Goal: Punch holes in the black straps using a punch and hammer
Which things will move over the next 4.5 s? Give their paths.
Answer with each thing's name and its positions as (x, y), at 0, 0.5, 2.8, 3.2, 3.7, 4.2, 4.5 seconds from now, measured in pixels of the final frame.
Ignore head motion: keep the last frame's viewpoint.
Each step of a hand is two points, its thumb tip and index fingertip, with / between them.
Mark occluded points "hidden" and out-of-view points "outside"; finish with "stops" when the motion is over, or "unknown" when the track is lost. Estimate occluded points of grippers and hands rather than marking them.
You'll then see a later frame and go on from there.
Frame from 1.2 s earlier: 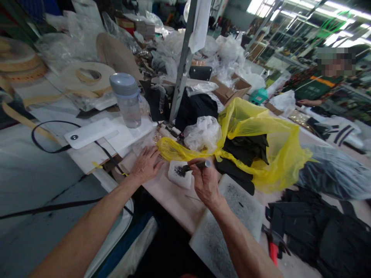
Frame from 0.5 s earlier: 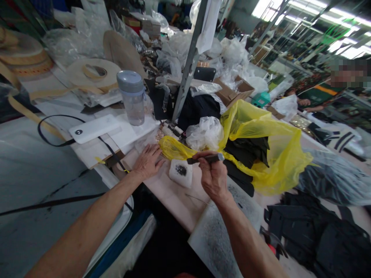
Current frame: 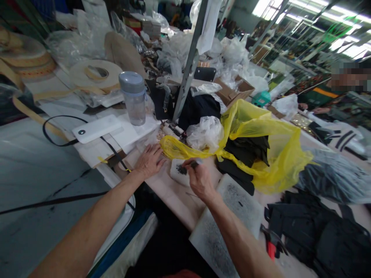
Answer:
metal hole punch: (191, 165) (203, 160) (227, 178) (277, 223) (284, 253) (283, 268) (279, 265)
left hand: (164, 160)/(165, 151) (164, 160)/(165, 151) (166, 162)/(171, 153) (198, 179)/(195, 170) (295, 275)/(269, 251) outside/(281, 271) outside/(278, 270)
right hand: (192, 164)/(188, 163) (196, 162)/(192, 160) (235, 175)/(220, 171) (289, 218)/(274, 214) (286, 244)/(282, 254) (301, 260)/(279, 256) (291, 264)/(274, 244)

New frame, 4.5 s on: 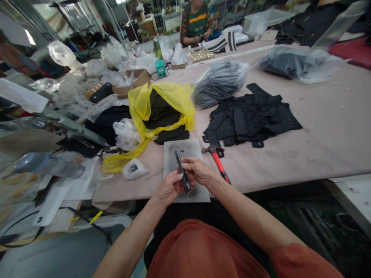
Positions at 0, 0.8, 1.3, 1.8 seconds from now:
metal hole punch: (183, 171) (180, 177) (183, 180) (181, 176)
left hand: (184, 175)/(188, 173) (183, 180)/(189, 179) (186, 181)/(194, 180) (186, 183)/(188, 181)
right hand: (182, 166)/(182, 163) (178, 171)/(180, 169) stops

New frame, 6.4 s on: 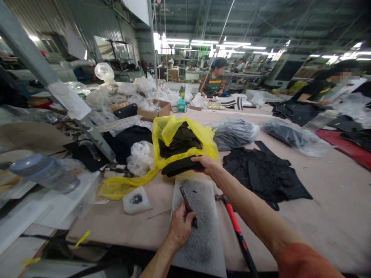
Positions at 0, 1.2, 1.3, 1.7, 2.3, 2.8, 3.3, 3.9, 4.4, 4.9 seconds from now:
metal hole punch: (187, 205) (187, 206) (187, 207) (187, 206) (188, 205) (188, 205) (187, 205) (188, 205) (187, 206) (197, 193)
stack of black straps: hidden (205, 188) (206, 183) (204, 165) (190, 177) (187, 173) stops
single black strap: hidden hidden hidden hidden hidden hidden hidden (193, 177) (209, 200) (210, 226)
left hand: (192, 213)/(192, 210) (194, 212)/(193, 210) (193, 212)/(193, 210) (193, 212)/(193, 210) (194, 211)/(193, 208) (194, 211)/(193, 207) (193, 212)/(192, 208) (194, 212)/(192, 209) (194, 213)/(192, 208) (204, 202)/(204, 198)

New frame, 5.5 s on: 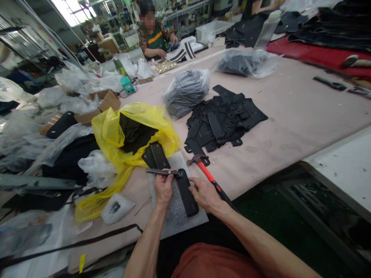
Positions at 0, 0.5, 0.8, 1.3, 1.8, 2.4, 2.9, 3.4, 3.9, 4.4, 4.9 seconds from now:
metal hole punch: (163, 171) (161, 175) (159, 174) (167, 171) (172, 171) (174, 169) (177, 168) (175, 168) (175, 168) (177, 169) (180, 166)
red and black claw hammer: (211, 179) (211, 179) (211, 179) (211, 179) (211, 179) (211, 179) (211, 179) (212, 179) (215, 184) (212, 184) (213, 163)
left hand: (172, 174)/(170, 171) (169, 175)/(165, 173) (168, 175)/(165, 172) (174, 173)/(174, 170) (178, 173)/(180, 170) (179, 172)/(181, 169) (179, 172)/(182, 169) (180, 171)/(182, 168) (180, 171)/(182, 169) stops
right hand: (191, 187)/(188, 177) (187, 182)/(182, 184) (188, 184)/(186, 182) (188, 191)/(186, 177) (188, 191)/(187, 177) (188, 191)/(187, 177) (187, 191)/(187, 177) (212, 186)/(215, 178) (212, 186)/(213, 184) (209, 182)/(209, 186) (211, 168)/(213, 175)

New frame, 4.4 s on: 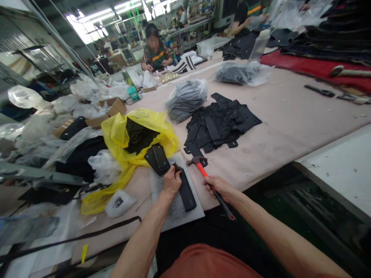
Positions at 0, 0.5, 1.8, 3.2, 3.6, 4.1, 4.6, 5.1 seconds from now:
metal hole punch: (176, 168) (179, 165) (179, 167) (170, 170) (169, 168) (169, 178) stops
red and black claw hammer: (209, 181) (207, 159) (203, 158) (208, 175) stops
single black strap: (186, 192) (186, 192) (186, 192) (185, 191) (180, 170) stops
left hand: (178, 171)/(180, 169) (179, 172)/(180, 170) (179, 172)/(181, 170) (175, 174)/(177, 171) (175, 172)/(177, 169) (177, 179)/(179, 177) stops
right hand: (205, 179)/(205, 183) (204, 163)/(207, 170) (206, 162)/(211, 170) (186, 207)/(183, 184) (183, 188)/(182, 170) (186, 186)/(183, 173) (186, 186)/(183, 172) (195, 185)/(193, 173)

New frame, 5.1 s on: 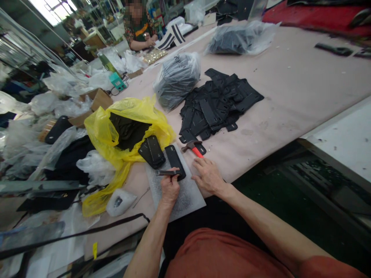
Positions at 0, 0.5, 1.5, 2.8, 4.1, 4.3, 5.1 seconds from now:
metal hole punch: (168, 173) (175, 171) (178, 168) (175, 172) (156, 177) stops
single black strap: (175, 161) (175, 161) (175, 161) (173, 160) (181, 163) (180, 159) (179, 138)
left hand: (175, 174)/(178, 170) (178, 174)/(180, 170) (177, 176)/(179, 173) (177, 174)/(179, 170) (163, 177)/(165, 174) stops
right hand: (193, 177)/(190, 165) (199, 163)/(199, 159) unknown

